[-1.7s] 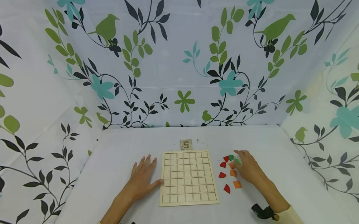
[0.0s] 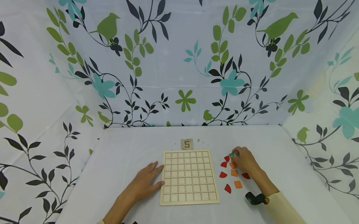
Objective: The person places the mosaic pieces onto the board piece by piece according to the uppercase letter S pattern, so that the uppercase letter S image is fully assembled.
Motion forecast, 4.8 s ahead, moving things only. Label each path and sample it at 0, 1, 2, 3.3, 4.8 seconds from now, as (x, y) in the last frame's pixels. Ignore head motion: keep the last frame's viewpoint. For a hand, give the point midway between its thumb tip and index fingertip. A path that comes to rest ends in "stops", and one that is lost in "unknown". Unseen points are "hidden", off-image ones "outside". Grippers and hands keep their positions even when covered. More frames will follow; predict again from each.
dark green quarter-circle piece: (232, 155) (229, 151) (194, 159) stops
right hand: (229, 155) (225, 152) (192, 159) (208, 157) (232, 156)

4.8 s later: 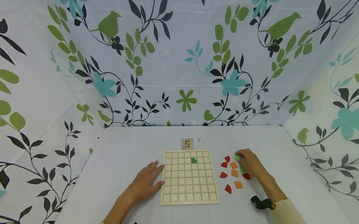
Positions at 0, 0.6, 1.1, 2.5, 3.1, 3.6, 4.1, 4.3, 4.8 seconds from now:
light green square piece: (237, 157) (230, 152) (217, 150) (187, 160) stops
right hand: (233, 157) (226, 152) (212, 150) (183, 162) (201, 153) (224, 159) (220, 158) stops

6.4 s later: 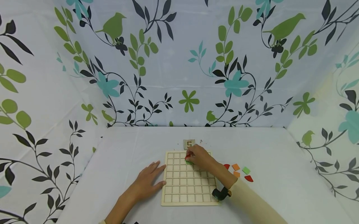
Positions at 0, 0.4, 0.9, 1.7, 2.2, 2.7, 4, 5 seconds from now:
light green square piece: (246, 171) (246, 171) (246, 171) (246, 171) (246, 171) (246, 171) (245, 167) (220, 158)
right hand: (184, 158) (179, 163) (180, 163) (181, 162) (210, 155) (241, 167) (240, 167) (215, 158)

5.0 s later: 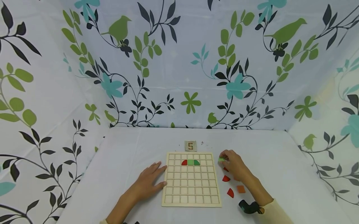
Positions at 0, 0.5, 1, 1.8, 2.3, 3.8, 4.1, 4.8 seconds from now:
light green square piece: (222, 160) (194, 167) (185, 169) stops
red quarter-circle piece: (226, 179) (226, 179) (226, 179) (226, 179) (226, 179) (225, 179) (223, 178) (214, 168)
right hand: (216, 160) (191, 167) (181, 173) (181, 171) (184, 170) (219, 179) (219, 178) (209, 169)

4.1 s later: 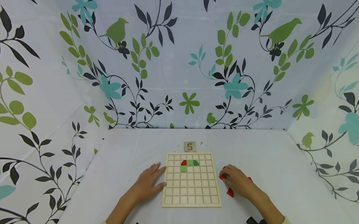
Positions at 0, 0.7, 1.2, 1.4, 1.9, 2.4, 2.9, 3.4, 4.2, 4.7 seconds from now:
red quarter-circle piece: (222, 177) (213, 168) (192, 173) (186, 175) stops
right hand: (218, 178) (208, 169) (188, 174) (182, 177) (180, 177) (181, 177) (181, 177) (204, 173) (236, 188) (237, 189)

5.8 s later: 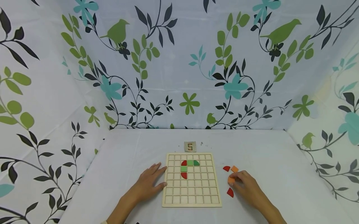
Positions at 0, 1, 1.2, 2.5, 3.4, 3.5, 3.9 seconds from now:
orange square piece: (231, 180) (193, 175) stops
right hand: (226, 180) (189, 176) (188, 177) (215, 166) (219, 168) stops

